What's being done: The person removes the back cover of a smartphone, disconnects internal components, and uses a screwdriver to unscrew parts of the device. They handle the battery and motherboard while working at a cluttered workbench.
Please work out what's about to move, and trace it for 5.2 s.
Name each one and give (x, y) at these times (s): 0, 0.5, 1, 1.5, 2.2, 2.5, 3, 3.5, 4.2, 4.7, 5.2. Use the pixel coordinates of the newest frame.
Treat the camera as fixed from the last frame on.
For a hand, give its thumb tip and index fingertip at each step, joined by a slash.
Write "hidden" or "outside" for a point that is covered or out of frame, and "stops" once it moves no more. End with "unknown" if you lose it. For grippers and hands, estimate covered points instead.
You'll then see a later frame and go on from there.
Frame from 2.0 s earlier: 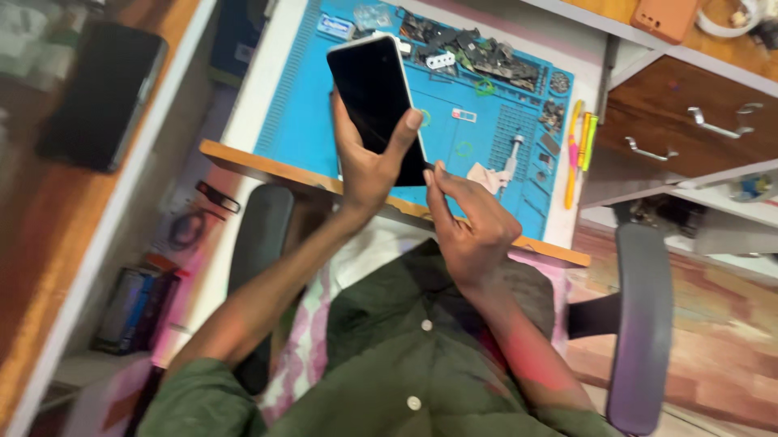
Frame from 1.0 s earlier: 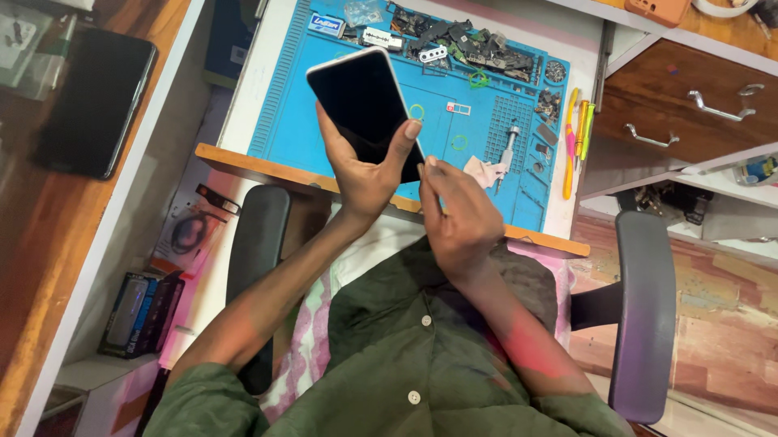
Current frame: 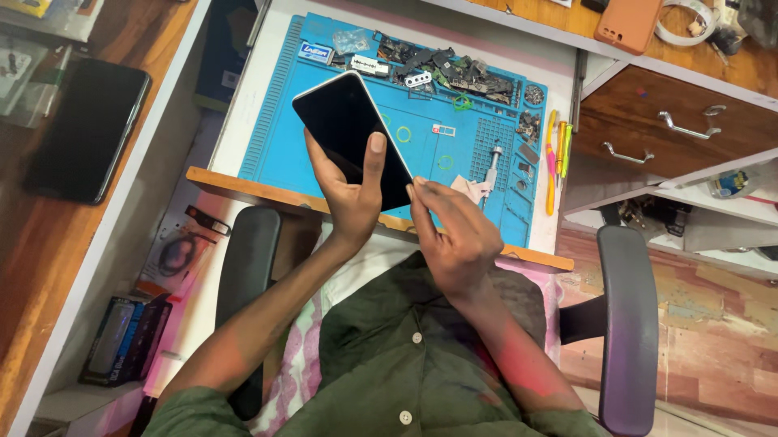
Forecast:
smartphone with black screen: (355, 138) (355, 134) (369, 133) (372, 138) (376, 142) (380, 146) (386, 149) (387, 144) (392, 148) (398, 149) (414, 156)
small dark pry tool: (413, 182) (414, 178) (419, 182) (420, 156) (416, 163) (421, 167) (426, 167) (436, 158) (429, 154) (436, 150) (451, 166)
left hand: (379, 140)/(325, 102) (384, 138)/(331, 94) (397, 138)/(355, 107) (387, 133)/(376, 100) (397, 141)/(379, 103) (413, 152)/(376, 108) (418, 155)/(383, 114) (407, 141)/(390, 102) (419, 151)/(393, 111) (415, 152)/(395, 122) (428, 164)/(408, 122)
right hand: (413, 191)/(421, 184) (417, 190)/(420, 175) (420, 189)/(428, 181) (430, 166)/(430, 148) (420, 171)/(426, 159) (422, 174)/(430, 171) (426, 175)/(434, 169) (443, 165)/(443, 155) (429, 162)/(440, 158) (438, 160)/(443, 152) (447, 172)/(459, 169)

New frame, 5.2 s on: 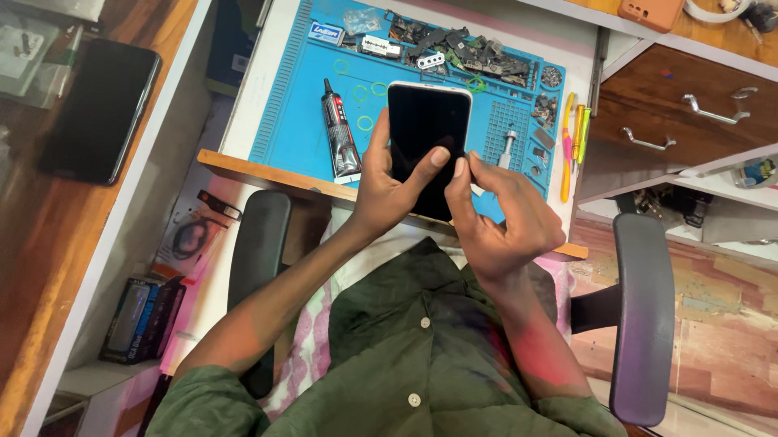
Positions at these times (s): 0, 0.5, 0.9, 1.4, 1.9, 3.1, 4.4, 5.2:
smartphone with black screen: (428, 146) (421, 145) (419, 158) (420, 162) (413, 163) (421, 176) (427, 189) (426, 190)
small dark pry tool: (467, 157) (471, 170) (456, 132) (466, 141) (466, 154) (472, 176) (478, 165) (462, 174)
left hand: (442, 155)/(423, 110) (438, 147)/(416, 112) (429, 142)/(416, 112) (454, 171)/(414, 130) (451, 181)/(407, 132) (442, 197)/(406, 150) (451, 214)/(411, 168) (448, 214)/(419, 161)
right hand: (463, 162)/(476, 159) (469, 170)/(482, 162) (463, 140)/(468, 123) (460, 152)/(473, 150) (473, 159)/(479, 150) (479, 183)/(489, 168) (488, 174)/(496, 156) (454, 187)/(463, 182)

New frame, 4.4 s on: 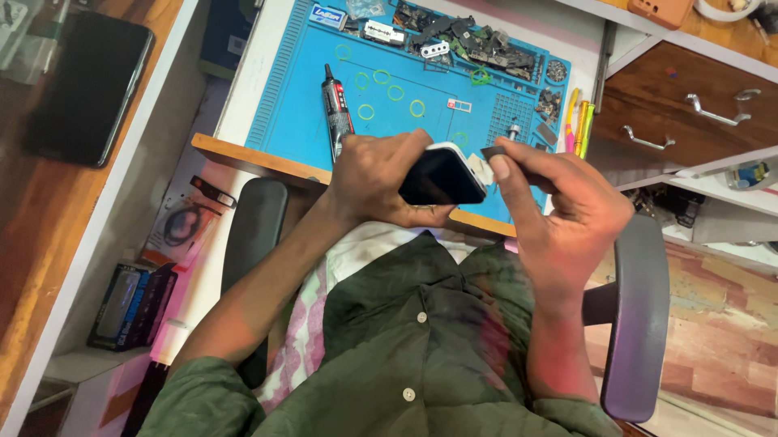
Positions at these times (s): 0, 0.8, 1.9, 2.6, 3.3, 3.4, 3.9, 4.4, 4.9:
smartphone with black screen: (435, 177) (434, 179) (436, 192) (452, 118) (374, 122) (374, 119) (370, 119) (357, 114) (363, 113)
small dark pry tool: (492, 153) (475, 163) hidden hidden (440, 167) (437, 167) (429, 172) (426, 176) (434, 170)
left hand: (459, 204)/(419, 155) (455, 204)/(428, 148) (453, 220)/(457, 148) (418, 106)/(431, 99) (374, 92)/(391, 89) (374, 93)/(385, 89) (374, 96)/(370, 83) (379, 98)/(344, 70) (401, 109)/(348, 62)
right hand: (502, 163)/(512, 145) (465, 176)/(476, 170) (527, 156)/(518, 166) (468, 158)/(518, 164) (446, 174)/(442, 157) (444, 176)/(442, 159) (435, 181)/(438, 164) (429, 185)/(437, 169) (435, 178)/(439, 158)

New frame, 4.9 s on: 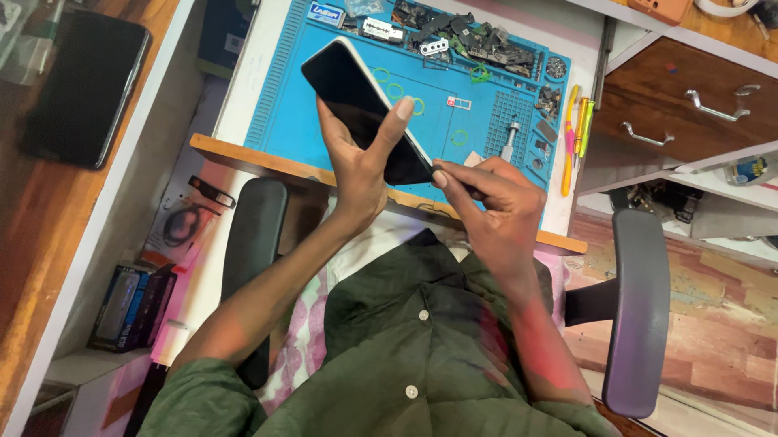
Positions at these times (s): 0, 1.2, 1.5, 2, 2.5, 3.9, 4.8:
smartphone with black screen: (366, 113) (405, 115) (410, 119) (410, 121) (406, 126) (435, 138) (437, 133)
small dark pry tool: (436, 170) (470, 155) (455, 141) (456, 142) (447, 139) (471, 105) (477, 114)
left hand: (404, 109)/(352, 62) (421, 109)/(392, 71) (427, 119)/(395, 72) (431, 124)/(395, 73) (433, 137)/(395, 90) (470, 191)/(415, 55) (472, 183)/(397, 58)
right hand: (438, 177)/(441, 158) (474, 163)/(482, 148) (460, 149)/(468, 133) (459, 152)/(468, 135) (451, 152)/(458, 134) (482, 116)/(486, 96) (472, 121)/(483, 112)

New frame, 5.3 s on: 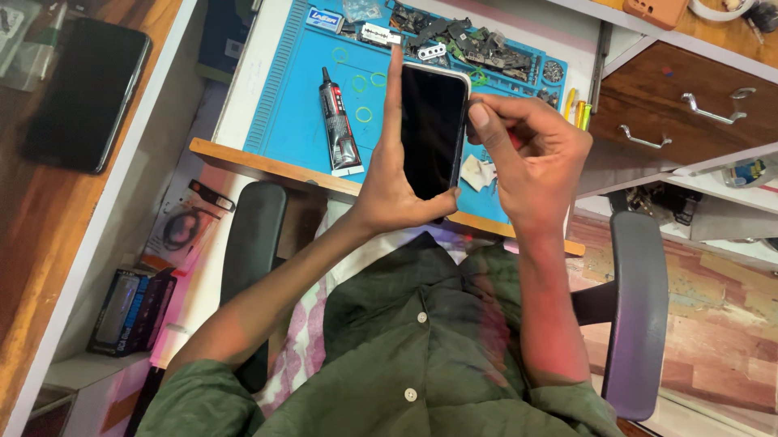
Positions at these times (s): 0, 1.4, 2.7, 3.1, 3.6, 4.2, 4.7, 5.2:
smartphone with black screen: (432, 137) (445, 135) (389, 121) (404, 137) (420, 139) (430, 145) stops
white phone back cover: hidden hidden (407, 121) (448, 118) (470, 156) (464, 189) hidden hidden
small dark pry tool: (473, 107) (502, 114) (525, 118) (547, 118) (523, 120) hidden hidden hidden
left hand: (450, 185)/(385, 57) (448, 194)/(419, 67) (394, 155)/(419, 75) (442, 157)/(438, 98) (446, 154)/(447, 98) (438, 142)/(421, 75) (424, 152)/(422, 75) (428, 123)/(427, 83)
right hand: (476, 109)/(479, 96) (513, 111)/(520, 97) (530, 117)/(534, 107) (549, 120)/(555, 112) (526, 115)/(523, 113) (468, 134)/(466, 128) (461, 150)/(453, 154) (453, 130)/(448, 118)

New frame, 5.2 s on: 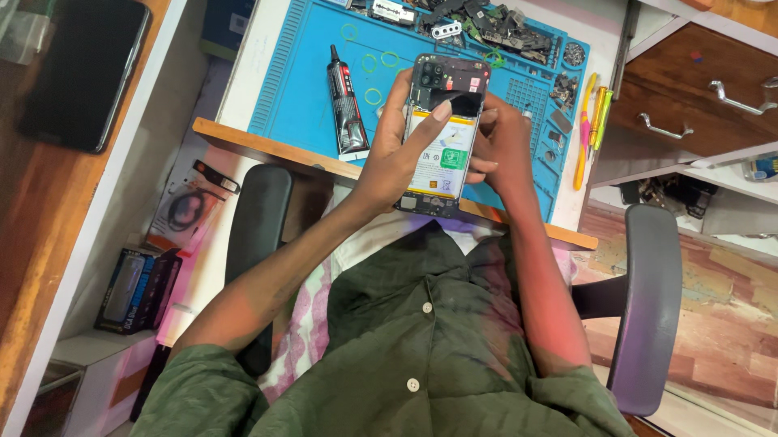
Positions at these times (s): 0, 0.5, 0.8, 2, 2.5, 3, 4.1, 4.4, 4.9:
smartphone with black screen: (442, 135) (436, 132) (435, 131) (428, 127) (431, 128) (434, 130) (416, 97) (444, 118) (504, 143)
white phone back cover: hidden hidden hidden hidden hidden hidden (429, 173) (429, 154) (429, 120)
silver precision screwdriver: (526, 117) (526, 117) (526, 117) (526, 117) (526, 117) hidden (510, 141) (490, 148) (536, 163)
left hand: (442, 109)/(442, 66) (418, 90)/(439, 64) (415, 88)/(437, 64) (411, 88)/(416, 50) (413, 89)/(418, 50) (417, 95)/(430, 61) (422, 84)/(415, 38) (440, 105)/(433, 65) (445, 170)/(454, 143)
right hand: (466, 118)/(461, 105) (576, 91)/(576, 84) (576, 109)/(583, 92) (462, 161)/(460, 131) (462, 154)/(463, 123) (494, 124)/(492, 105) (508, 119)/(494, 118) (457, 147)/(457, 141) (499, 157)/(514, 167)

